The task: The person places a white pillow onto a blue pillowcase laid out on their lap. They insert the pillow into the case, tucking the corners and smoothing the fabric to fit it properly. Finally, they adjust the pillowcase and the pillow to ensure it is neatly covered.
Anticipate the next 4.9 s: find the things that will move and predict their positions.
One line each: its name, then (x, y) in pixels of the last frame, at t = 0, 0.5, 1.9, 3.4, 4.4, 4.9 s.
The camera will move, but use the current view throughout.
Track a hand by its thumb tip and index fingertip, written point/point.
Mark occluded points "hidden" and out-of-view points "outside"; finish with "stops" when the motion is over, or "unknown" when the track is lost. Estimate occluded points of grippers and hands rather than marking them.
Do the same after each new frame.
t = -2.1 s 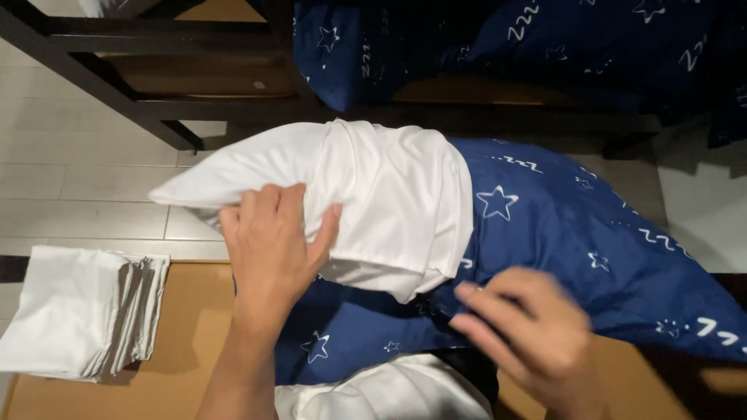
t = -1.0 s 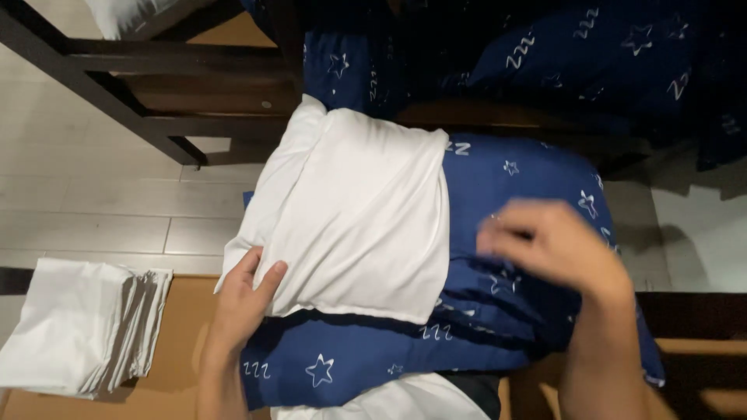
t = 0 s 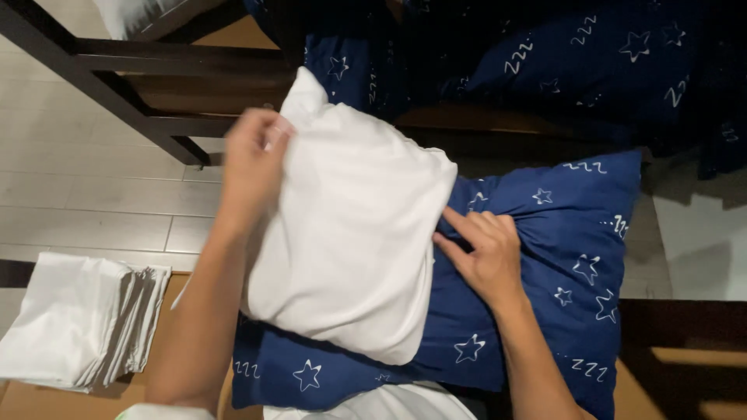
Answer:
white pillowcase: (344, 228) (339, 240) (359, 224) (312, 286) (324, 245) (324, 221)
blue star-patterned pillow: (479, 268) (469, 268) (506, 236) (480, 291) (483, 264) (495, 202)
left hand: (295, 140)/(284, 131) (230, 282)/(225, 282) (271, 235)/(265, 233) (230, 183)/(250, 186) (120, 170)/(149, 173) (210, 217)/(232, 194)
right hand: (435, 242)/(442, 212) (449, 209)/(447, 187) (461, 265)/(479, 205) (510, 270)/(512, 252) (501, 204)/(525, 184) (488, 297)/(481, 279)

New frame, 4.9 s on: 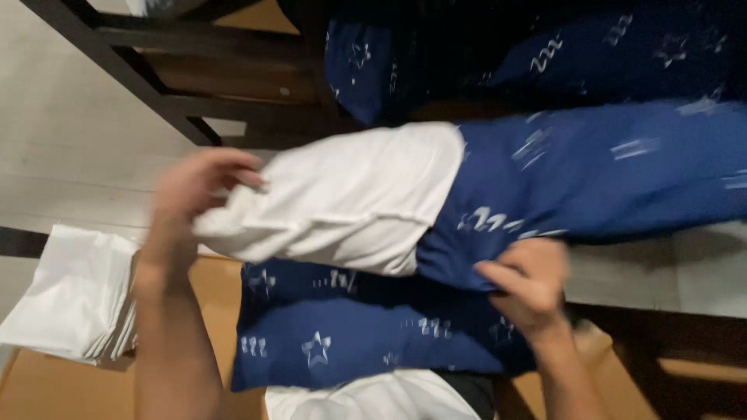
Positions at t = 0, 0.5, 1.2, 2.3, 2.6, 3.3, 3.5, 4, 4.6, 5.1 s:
white pillowcase: (338, 198) (378, 225) (353, 239) (378, 233) (392, 233) (361, 115) (320, 138) (369, 248) (353, 243) (366, 254)
blue star-patterned pillow: (514, 187) (525, 235) (498, 245) (526, 282) (523, 282) (725, 191) (643, 138) (522, 237) (532, 251) (520, 260)
left hand: (227, 185)/(249, 166) (263, 228)/(265, 224) (277, 226)/(257, 196) (313, 140)/(312, 134) (331, 135)/(342, 136) (15, 125)/(94, 66) (27, 174)/(79, 108) (287, 232)/(293, 234) (137, 244)/(124, 241) (259, 239)/(265, 234)
right hand: (497, 284)/(492, 265) (475, 276)/(505, 219) (511, 198)/(508, 187) (489, 301)/(499, 268) (540, 196)/(547, 168) (668, 137)/(673, 90) (639, 150)/(627, 138) (507, 320)/(505, 291) (478, 189)/(482, 175) (483, 217)/(493, 205)

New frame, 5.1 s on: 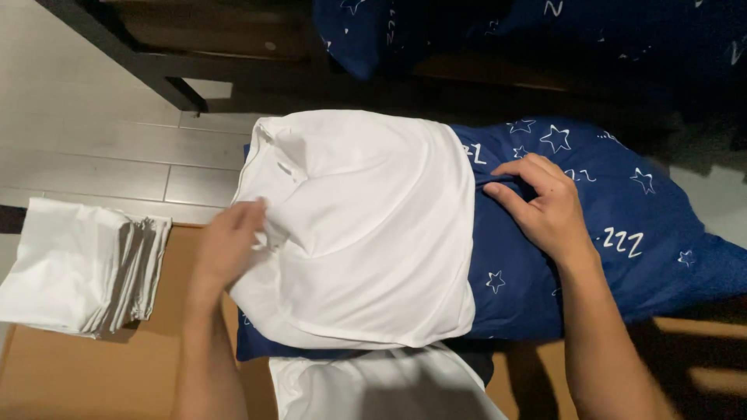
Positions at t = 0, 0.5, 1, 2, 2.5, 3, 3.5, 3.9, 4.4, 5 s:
white pillowcase: (362, 228) (310, 227) (335, 179) (335, 97) (353, 165) (323, 182) (332, 186) (344, 199) (336, 202) (361, 198)
blue star-patterned pillow: (525, 233) (526, 228) (543, 161) (656, 97) (531, 174) (524, 179) (516, 191) (513, 202) (504, 194) (514, 213)
left hand: (247, 213)/(254, 207) (59, 198)/(99, 191) (136, 188)/(146, 164) (233, 185)/(243, 132) (234, 179)/(233, 186) (98, 218)/(104, 192) (92, 203)/(100, 196) (298, 160)/(282, 140) (331, 189)/(309, 163) (266, 129)/(260, 121)
right hand: (487, 188)/(498, 175) (490, 181)/(501, 170) (565, 212)/(568, 210) (639, 83)/(676, 73) (489, 242)/(487, 225) (476, 260)/(494, 219) (488, 260)/(479, 234) (446, 307)/(446, 275) (421, 115)/(426, 96) (467, 124)/(461, 116)

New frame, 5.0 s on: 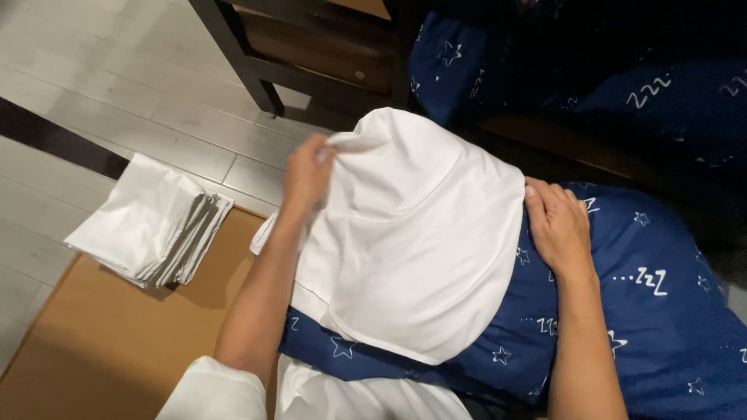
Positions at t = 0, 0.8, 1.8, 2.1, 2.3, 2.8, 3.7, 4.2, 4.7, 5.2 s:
white pillowcase: (403, 233) (362, 216) (408, 231) (403, 230) (400, 229) (379, 226) (462, 254) (461, 249) (383, 236) (397, 249)
blue star-patterned pillow: (560, 292) (549, 283) (552, 269) (548, 269) (547, 269) (540, 276) (586, 262) (598, 260) (585, 257) (569, 284)
left hand: (331, 149)/(327, 140) (192, 91)/(194, 69) (365, 316)/(360, 281) (350, 301)/(330, 286) (326, 301)/(299, 283) (289, 252)/(280, 244) (371, 234)/(385, 189) (392, 274)/(376, 261) (263, 245)/(257, 242) (386, 269)/(393, 216)
right hand: (530, 190)/(524, 179) (512, 207)/(521, 188) (548, 172)/(550, 165) (552, 172)/(552, 165) (552, 173)/(551, 166) (538, 191)/(546, 176) (524, 347)/(540, 331) (500, 304)/(532, 257) (547, 308)/(568, 281) (561, 363)/(615, 286)

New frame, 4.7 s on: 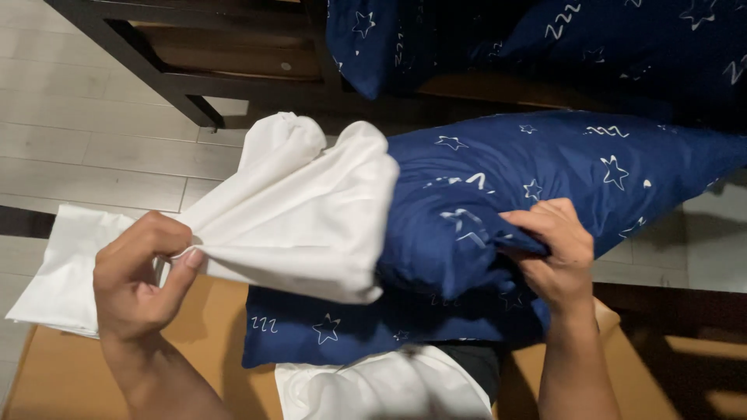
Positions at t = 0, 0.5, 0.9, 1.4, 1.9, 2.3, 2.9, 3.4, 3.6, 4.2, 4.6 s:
white pillowcase: (298, 216) (312, 226) (326, 215) (351, 271) (376, 329) stops
blue star-patterned pillow: (514, 192) (503, 221) (553, 131) (410, 198) (416, 227) (428, 79) (417, 202) (403, 208) (410, 210) (411, 230) (416, 229)
left hand: (203, 259)/(194, 257) (340, 253)/(334, 199) (351, 228)/(318, 192) (280, 197)/(274, 173) (265, 199)/(271, 192) (125, 150)/(160, 106) (259, 266)/(262, 215) (286, 265)/(271, 249) (305, 269)/(273, 250) (385, 194)/(366, 149) (432, 221)/(418, 165)
right hand: (493, 249)/(503, 218) (513, 295)/(540, 211) (673, 132)/(686, 103) (454, 315)/(425, 258) (617, 178)/(641, 175) outside (614, 218)/(655, 181) (625, 191)/(628, 165) (452, 165)/(467, 101) (433, 216)/(454, 167) (452, 208)/(470, 162)

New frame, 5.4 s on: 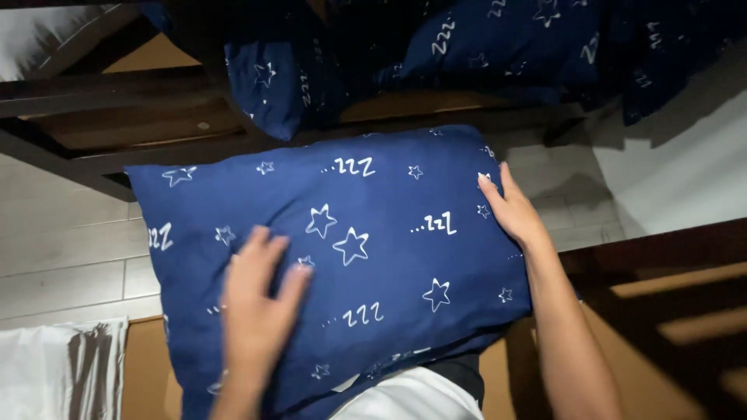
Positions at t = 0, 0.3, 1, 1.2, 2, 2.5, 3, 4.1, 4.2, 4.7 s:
blue star-patterned pillow: (344, 262) (337, 257) (343, 248) (340, 247) (353, 250) (346, 262) (360, 248) (325, 122) (328, 232) (347, 251)
left hand: (300, 269)/(272, 235) (172, 223)/(136, 212) (147, 317)/(171, 299) (197, 337)/(197, 315) (342, 267)/(319, 220) (293, 306)/(257, 262) (340, 175)/(318, 137) (44, 244)/(74, 237) (50, 285)/(91, 270) (240, 264)/(203, 223)
right hand: (482, 180)/(503, 163) (485, 175)/(490, 158) (551, 235)/(543, 227) (541, 220)/(522, 210) (338, 244)/(329, 196) (480, 214)/(493, 185) (371, 165)/(369, 139) (625, 162)/(610, 151) (633, 200)/(604, 191) (444, 205)/(450, 168)

